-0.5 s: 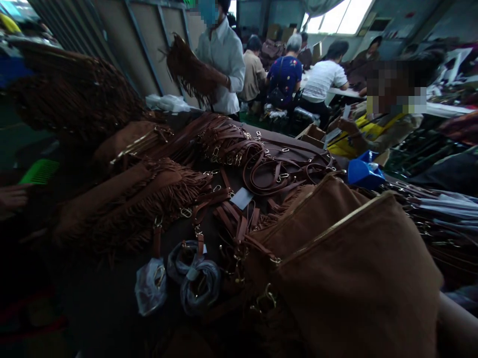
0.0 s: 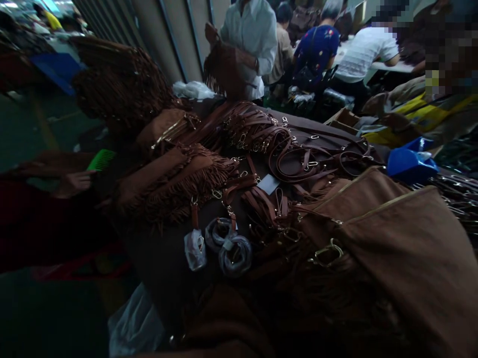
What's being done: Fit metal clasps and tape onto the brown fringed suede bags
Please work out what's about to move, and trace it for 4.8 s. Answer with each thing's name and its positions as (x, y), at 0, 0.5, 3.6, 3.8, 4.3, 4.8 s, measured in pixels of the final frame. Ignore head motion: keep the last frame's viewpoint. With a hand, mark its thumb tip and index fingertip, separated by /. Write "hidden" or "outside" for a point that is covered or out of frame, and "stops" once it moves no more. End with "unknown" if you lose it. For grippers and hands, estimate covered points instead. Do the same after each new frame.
brown fringed suede bag: (224, 323) (241, 325) (246, 319) (244, 317) (248, 321) (252, 320)

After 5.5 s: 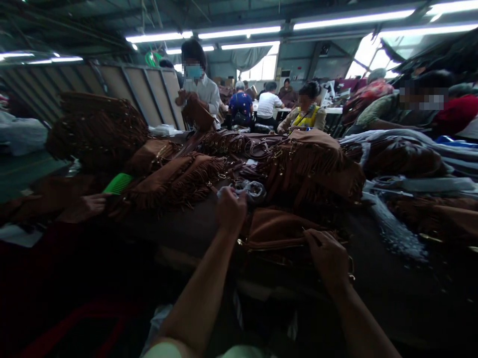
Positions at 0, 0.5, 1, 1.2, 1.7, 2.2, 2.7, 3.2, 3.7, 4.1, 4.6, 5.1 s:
brown fringed suede bag: (280, 234) (284, 235) (289, 239) (296, 244) (295, 241) (298, 244) (311, 243) (311, 244) (305, 244) stops
plastic-wrapped coiled strap with clasps: (226, 194) (242, 191) (270, 221) (262, 217) stops
left hand: (246, 195)/(238, 195) (254, 198)/(249, 196) (271, 223)/(277, 219) (303, 232)/(301, 228) (306, 231)/(309, 229) (312, 229)/(306, 231) (322, 212)/(319, 218) (329, 223)/(324, 223) (332, 229)/(327, 231) (331, 230)/(325, 232) (329, 230)/(326, 232) (324, 232)/(318, 221)
right hand: (306, 232)/(304, 231) (313, 232)/(309, 232) (313, 233)/(308, 234) (315, 235)/(310, 235) (312, 232)/(306, 232) (312, 235)/(310, 233) (347, 224)/(340, 218) (340, 223)/(334, 220) (327, 226)/(322, 226) (326, 228)/(320, 228) (327, 228)/(322, 227) (324, 231)/(318, 232)

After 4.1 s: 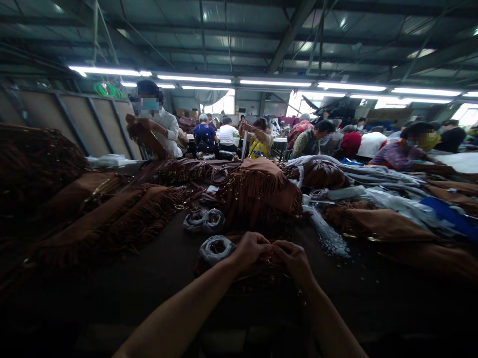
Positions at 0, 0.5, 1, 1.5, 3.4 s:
brown fringed suede bag: (258, 268) (258, 268) (258, 267) (254, 266) (256, 253)
left hand: (276, 247)/(273, 250) (275, 248)/(274, 250) (272, 251)/(268, 241) (261, 253)/(260, 239) (212, 271)/(214, 267)
right hand: (272, 246)/(270, 247) (274, 246)/(272, 246) (271, 250)/(269, 252) (269, 256)/(268, 257) unknown

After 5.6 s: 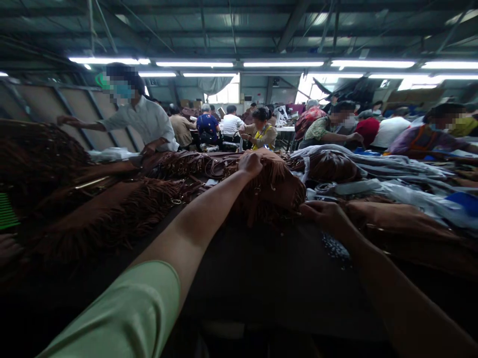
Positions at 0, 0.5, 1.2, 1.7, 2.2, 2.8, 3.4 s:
brown fringed suede bag: (269, 174) (256, 175) (287, 225) (241, 275) (243, 267) stops
left hand: (266, 164)/(265, 161) (259, 182)/(264, 178) (255, 198)/(269, 216) (272, 312)/(265, 297) (295, 313)/(294, 316) (238, 298)/(231, 273) (255, 257)/(253, 257)
right hand: (294, 206)/(295, 208) (277, 177)/(266, 191) (319, 195)/(319, 188) (279, 251)/(275, 241) (287, 266)/(292, 248) (281, 256)/(280, 240) (267, 278)/(269, 279)

